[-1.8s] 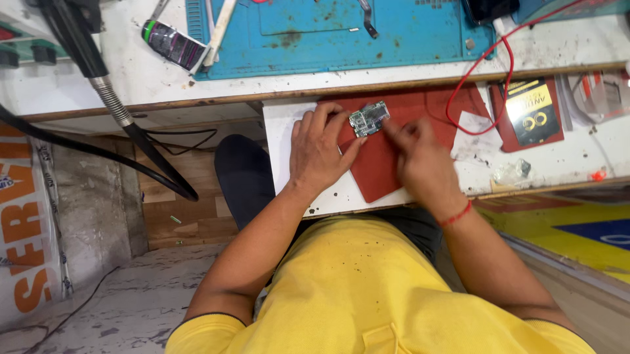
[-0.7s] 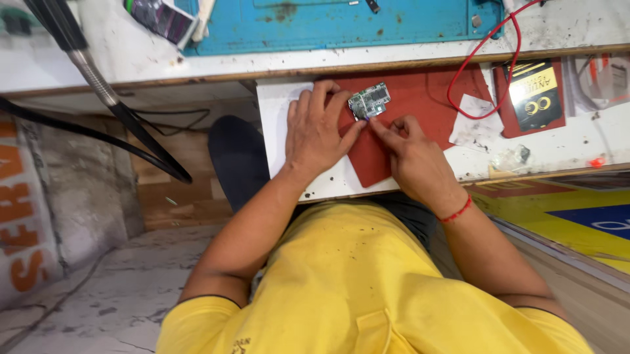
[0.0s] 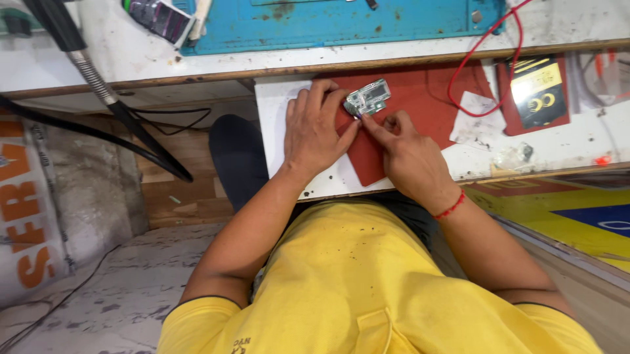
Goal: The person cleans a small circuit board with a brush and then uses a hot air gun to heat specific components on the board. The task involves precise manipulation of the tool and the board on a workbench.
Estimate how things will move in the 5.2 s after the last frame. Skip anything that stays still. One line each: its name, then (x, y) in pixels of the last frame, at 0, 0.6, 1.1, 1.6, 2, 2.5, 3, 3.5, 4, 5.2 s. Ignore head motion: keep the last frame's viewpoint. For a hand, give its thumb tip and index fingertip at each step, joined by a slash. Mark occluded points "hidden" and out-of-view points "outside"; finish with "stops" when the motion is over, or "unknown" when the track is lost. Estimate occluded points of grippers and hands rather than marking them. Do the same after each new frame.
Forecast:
small green circuit board: (367, 98) (365, 99) (363, 100) (363, 99) (361, 99) (357, 99) (354, 99) (363, 100) (363, 97) (357, 98)
small purple-handled brush: (356, 112) (384, 90) (380, 84) (372, 96) (376, 88) (366, 104) (362, 102) (378, 91) (382, 84) (369, 100)
left hand: (357, 125)/(345, 94) (359, 124)/(345, 95) (354, 124)/(342, 94) (357, 124)/(343, 94) (356, 124)/(341, 95) (351, 129)/(335, 98) (348, 126)/(332, 97) (355, 125)/(340, 95) stops
right hand: (388, 141)/(362, 113) (404, 125)/(390, 88) (403, 119)/(384, 83) (397, 130)/(371, 95) (400, 125)/(382, 93) (390, 135)/(373, 106) (390, 136)/(367, 109) (402, 126)/(383, 92) (408, 117)/(386, 83) (396, 136)/(371, 98)

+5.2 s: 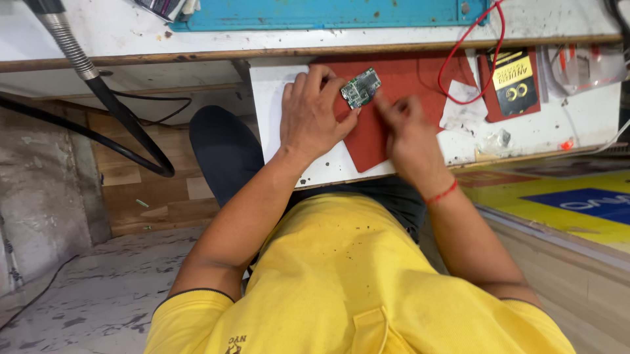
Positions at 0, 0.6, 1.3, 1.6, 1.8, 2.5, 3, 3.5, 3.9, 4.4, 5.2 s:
small purple-handled brush: (372, 91) (357, 102) (357, 97) (372, 80) (367, 86) (367, 92) (373, 86) (372, 95) (367, 104) (359, 105) (380, 98)
right hand: (397, 127)/(374, 90) (389, 135)/(365, 105) (393, 131)/(364, 100) (396, 107)/(375, 77) (393, 116)/(370, 87) (396, 126)/(372, 92) (400, 113)/(376, 81) (401, 128)/(379, 96) (394, 131)/(364, 104) (388, 136)/(364, 107) (400, 131)/(384, 96)

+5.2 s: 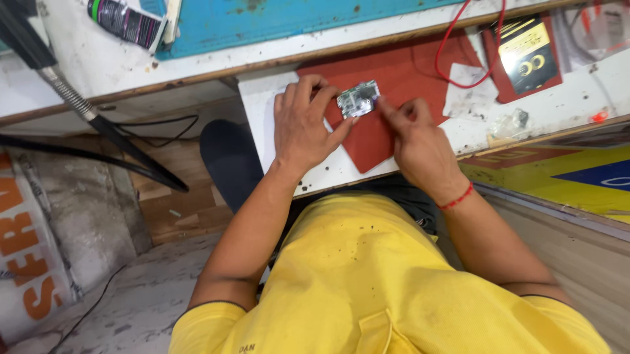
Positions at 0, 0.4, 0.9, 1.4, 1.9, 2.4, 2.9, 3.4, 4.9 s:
small purple-handled brush: (373, 96) (351, 110) (365, 108) (371, 96) (358, 102) (357, 99) (352, 107) (355, 98) (366, 98)
right hand: (398, 129)/(377, 94) (384, 144)/(357, 114) (398, 142)/(372, 112) (400, 127)/(374, 91) (391, 129)/(361, 101) (388, 130)/(360, 101) (388, 139)/(360, 113) (389, 127)/(360, 104) (399, 126)/(372, 101)

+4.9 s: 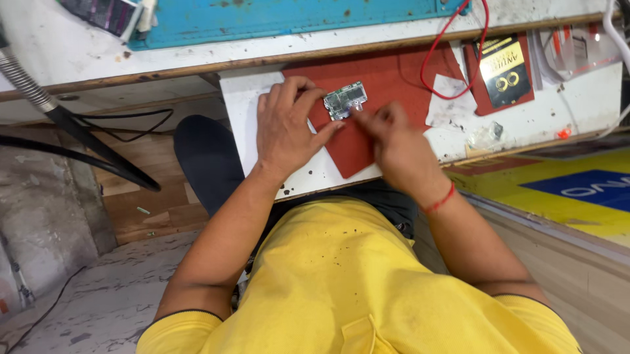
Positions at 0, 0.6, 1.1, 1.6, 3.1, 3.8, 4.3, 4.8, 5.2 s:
small green circuit board: (345, 101) (342, 102) (343, 102) (340, 100) (345, 98) (349, 93) (348, 95) (352, 93) (352, 90)
small purple-handled brush: (348, 108) (336, 113) (333, 116) (340, 112) (347, 104) (332, 107) (338, 107) (334, 109) (354, 97)
right hand: (379, 137)/(354, 112) (375, 141)/(344, 118) (365, 150)/(342, 122) (369, 145)/(344, 113) (378, 142)/(354, 113) (368, 137)/(339, 109) (375, 142)/(345, 114) (372, 140)/(342, 113) (379, 131)/(357, 98)

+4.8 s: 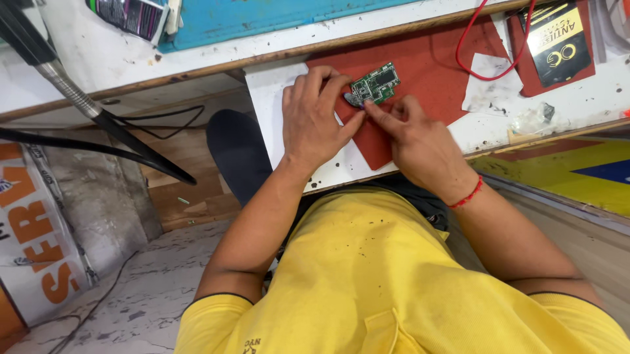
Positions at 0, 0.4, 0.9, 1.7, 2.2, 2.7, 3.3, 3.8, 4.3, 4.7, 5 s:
small green circuit board: (375, 85) (376, 81) (374, 92) (373, 87) (370, 85) (368, 87) (369, 88) (369, 88) (371, 89) (376, 111) (373, 99)
small purple-handled brush: (357, 101) (378, 88) (372, 100) (367, 102) (375, 94) (375, 86) (375, 77) (372, 89) (365, 98) (402, 97) (377, 104)
left hand: (363, 116)/(347, 80) (368, 116)/(353, 80) (367, 119)/(349, 94) (364, 117)/(348, 85) (360, 112)/(347, 81) (359, 114)/(347, 74) (363, 116)/(350, 78) (362, 114)/(349, 78) (363, 115)/(352, 80) (369, 133)/(351, 103) (366, 128)/(349, 100)
right hand: (398, 132)/(366, 106) (405, 122)/(381, 89) (405, 137)/(376, 102) (402, 139)/(375, 108) (412, 131)/(382, 101) (409, 119)/(380, 90) (410, 115)/(383, 84) (409, 121)/(378, 92) (403, 129)/(372, 102) (422, 137)/(407, 98) (407, 144)/(381, 109)

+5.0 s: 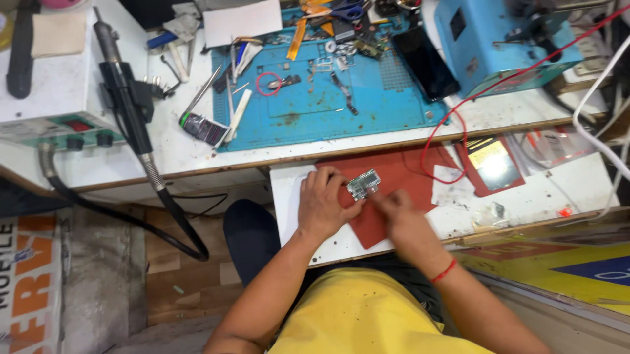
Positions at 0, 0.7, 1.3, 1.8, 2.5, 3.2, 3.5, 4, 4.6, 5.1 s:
small purple-handled brush: (366, 189) (371, 177) (359, 183) (360, 182) (359, 184) (356, 180) (357, 181) (366, 177) (366, 183) (358, 183)
left hand: (359, 205)/(346, 185) (358, 206)/(346, 186) (356, 196)/(345, 175) (357, 195)/(347, 174) (356, 193)/(344, 173) (355, 193)/(344, 171) (354, 194)/(344, 171) (358, 194)/(346, 173) (357, 197)/(344, 179) (356, 195)/(345, 172)
right hand: (390, 219)/(370, 192) (389, 211)/(369, 184) (384, 209)/(362, 184) (384, 205)/(362, 183) (386, 210)/(365, 188) (383, 204)/(360, 185) (383, 206)/(362, 185) (390, 200)/(369, 179) (392, 208)/(369, 182) (385, 208)/(362, 185)

